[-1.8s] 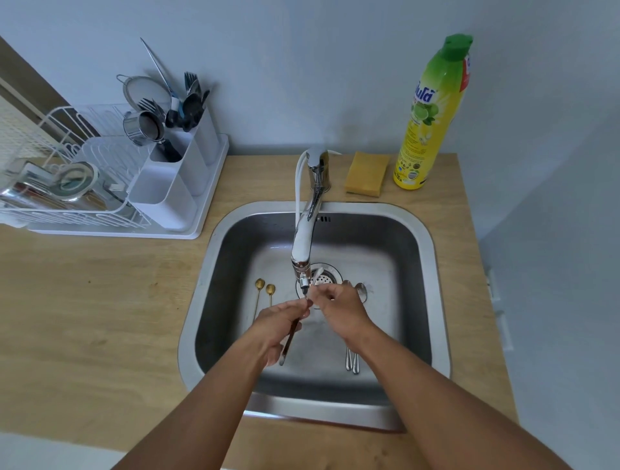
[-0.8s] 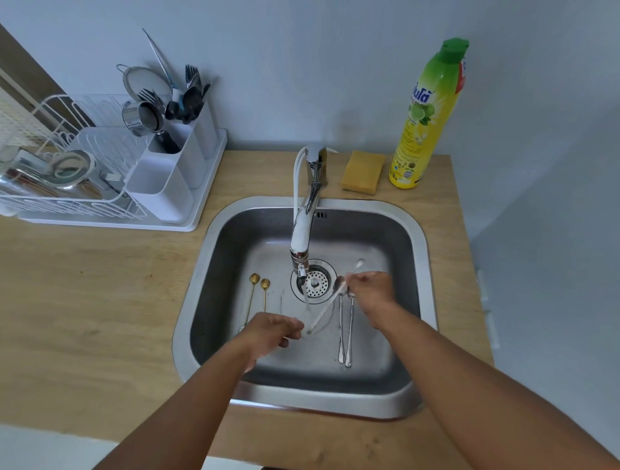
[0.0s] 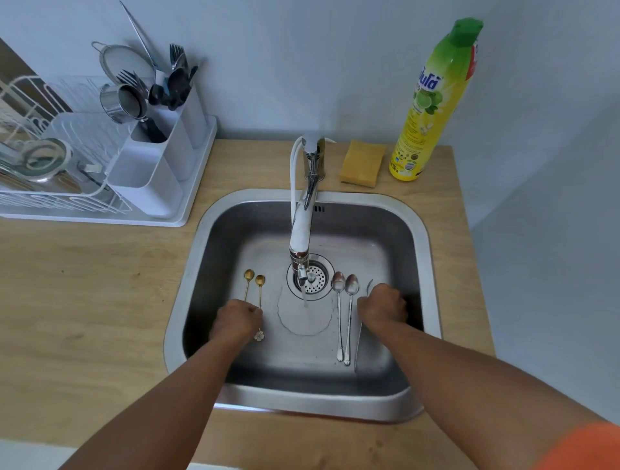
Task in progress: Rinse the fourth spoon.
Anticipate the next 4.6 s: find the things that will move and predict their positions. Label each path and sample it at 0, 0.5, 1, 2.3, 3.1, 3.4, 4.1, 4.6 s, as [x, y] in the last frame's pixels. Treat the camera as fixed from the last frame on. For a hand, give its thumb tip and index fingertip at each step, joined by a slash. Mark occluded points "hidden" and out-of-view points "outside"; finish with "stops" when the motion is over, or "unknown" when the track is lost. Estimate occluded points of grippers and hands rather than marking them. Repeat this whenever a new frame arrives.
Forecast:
gold spoon with flower end: [261, 305] [261, 305] [260, 305] [309, 325] [325, 328] [325, 330] [329, 326] [326, 324]
left hand: [257, 310]/[262, 323] [254, 305]/[259, 317] [266, 314]/[256, 323] [307, 327]/[304, 342] [299, 286]/[306, 295] [306, 293]/[306, 296] [306, 294]/[306, 292] [292, 283]/[305, 291]
right hand: [367, 301]/[370, 309] [367, 299]/[369, 303] [366, 299]/[370, 306] [300, 302]/[302, 311] [306, 302]/[307, 314] [307, 305]/[309, 318] [308, 301]/[310, 314] [308, 297]/[307, 308]

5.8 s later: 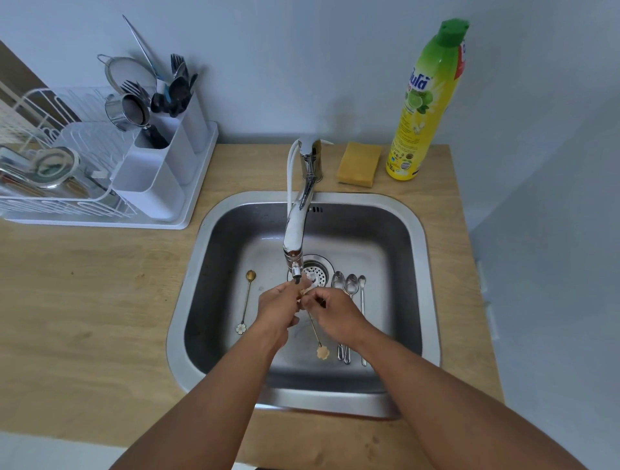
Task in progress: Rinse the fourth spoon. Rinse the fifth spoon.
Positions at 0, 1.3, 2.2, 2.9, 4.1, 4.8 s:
gold spoon with flower end: [313, 325] [304, 301] [303, 296] [292, 308] [341, 311] [356, 315]
left hand: [303, 276]/[311, 285] [303, 296]/[308, 301] [304, 296]/[308, 305] [298, 295]/[304, 307] [311, 328]/[306, 331] [266, 321]/[264, 324]
right hand: [303, 297]/[300, 310] [309, 287]/[302, 291] [313, 267]/[308, 270] [303, 288]/[296, 293] [348, 295]/[344, 306] [374, 311]/[373, 316]

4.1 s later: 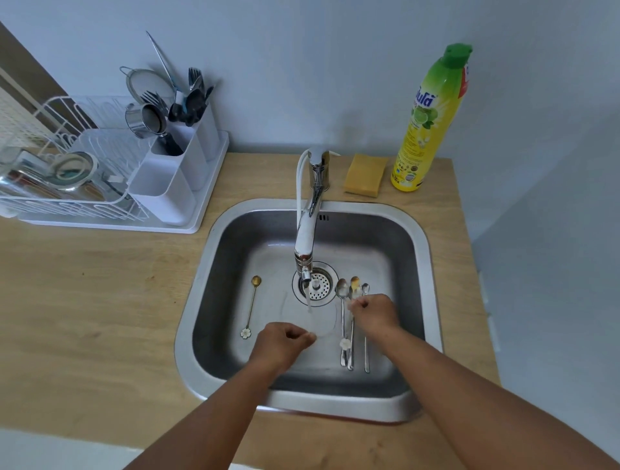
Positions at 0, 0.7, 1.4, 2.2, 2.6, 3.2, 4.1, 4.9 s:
gold spoon with flower end: [351, 313] [364, 319] [376, 316] stops
gold spoon with flower end: [251, 307] [251, 307] [252, 305] [306, 332] [317, 334] [325, 333] stops
left hand: [316, 333]/[311, 336] [272, 326]/[269, 328] [256, 322]/[245, 318] [304, 339]/[305, 350] [306, 308]/[310, 311] [305, 301]/[313, 315] [312, 303]/[318, 311] [307, 293]/[313, 307]
right hand: [353, 302]/[348, 312] [377, 318]/[377, 323] [362, 311]/[367, 309] [302, 323]/[305, 328] [314, 326]/[314, 327] [316, 322]/[314, 328] [316, 319]/[313, 328] [312, 318]/[307, 323]

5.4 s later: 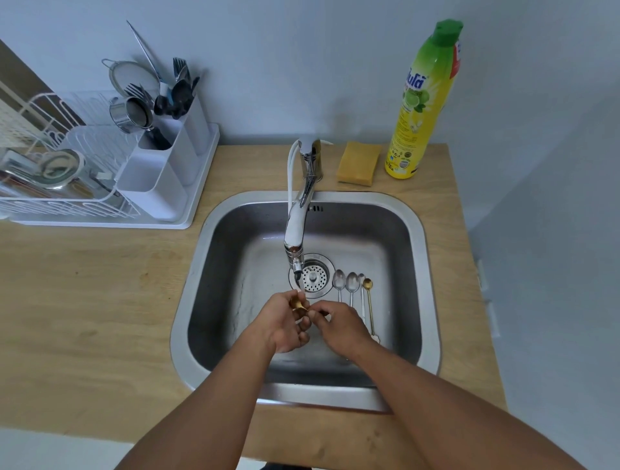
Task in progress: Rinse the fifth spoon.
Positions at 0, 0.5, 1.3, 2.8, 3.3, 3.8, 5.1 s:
gold spoon with flower end: [323, 322] [310, 318] [312, 310] [317, 296] [307, 310] [295, 313] [291, 306]
left hand: [301, 296]/[306, 301] [293, 279]/[304, 282] [295, 280]/[302, 285] [295, 293]/[313, 304] [307, 316]/[311, 324] [298, 323]/[295, 326] [300, 292]/[307, 303]
right hand: [311, 310]/[305, 316] [306, 302]/[299, 312] [306, 299]/[298, 311] [309, 289]/[299, 294] [309, 290]/[299, 294] [313, 285]/[299, 294] [300, 286]/[294, 293]

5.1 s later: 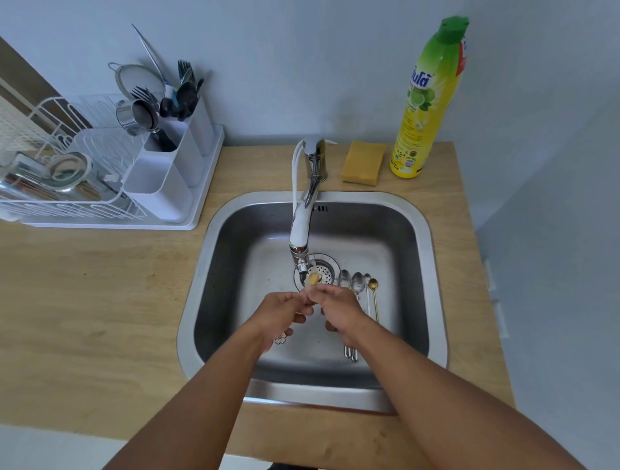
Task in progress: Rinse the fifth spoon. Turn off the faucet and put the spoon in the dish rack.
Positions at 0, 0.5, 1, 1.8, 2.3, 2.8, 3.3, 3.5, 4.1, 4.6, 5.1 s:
gold spoon with flower end: [298, 308] [310, 296] [366, 299] [378, 309] [378, 302] stops
left hand: [305, 292]/[313, 304] [309, 302]/[321, 311] [307, 321]/[307, 334] [283, 325]/[282, 333] [284, 298]/[282, 307] [294, 304]/[293, 307] [265, 119]/[263, 129] [302, 111]/[302, 118] [314, 153]/[315, 156] [265, 221]/[265, 233] [339, 304]/[327, 314]
right hand: [306, 286]/[300, 293] [308, 285]/[305, 292] [369, 291]/[365, 298] [380, 310]/[383, 312] [353, 291]/[358, 293] [341, 202]/[344, 208] [366, 263]/[366, 267] [379, 302]/[377, 303] [375, 327]/[373, 326] [372, 326]/[370, 326] [369, 322]/[369, 325]

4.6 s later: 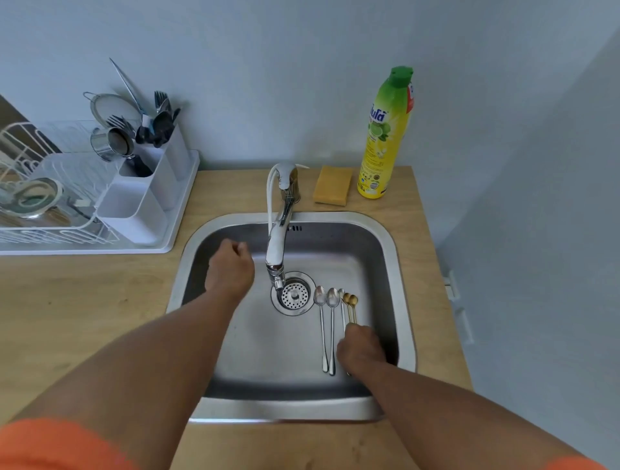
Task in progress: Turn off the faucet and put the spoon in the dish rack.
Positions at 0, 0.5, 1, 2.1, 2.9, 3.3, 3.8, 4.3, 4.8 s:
long silver spoon: [323, 329] [323, 329] [320, 330] [136, 178] [108, 209] [125, 211] stops
long silver spoon: [332, 331] [332, 331] [332, 330] [317, 342] [178, 258] [111, 120] [126, 190] [128, 209] [128, 209]
left hand: [241, 242]/[241, 253] [316, 320]/[304, 330] [322, 327]/[312, 329] [136, 178]/[129, 193] [113, 212]/[115, 225] [131, 266]/[119, 266] [142, 304]/[142, 300] [185, 288]/[187, 287] [289, 296]/[284, 304]
right hand: [348, 339]/[346, 339] [344, 335]/[345, 338] [338, 322]/[340, 325] [313, 333]/[318, 338] [179, 261]/[182, 264] [120, 126]/[121, 134] [133, 189]/[133, 200] [214, 281]/[210, 284] [324, 339]/[326, 338]

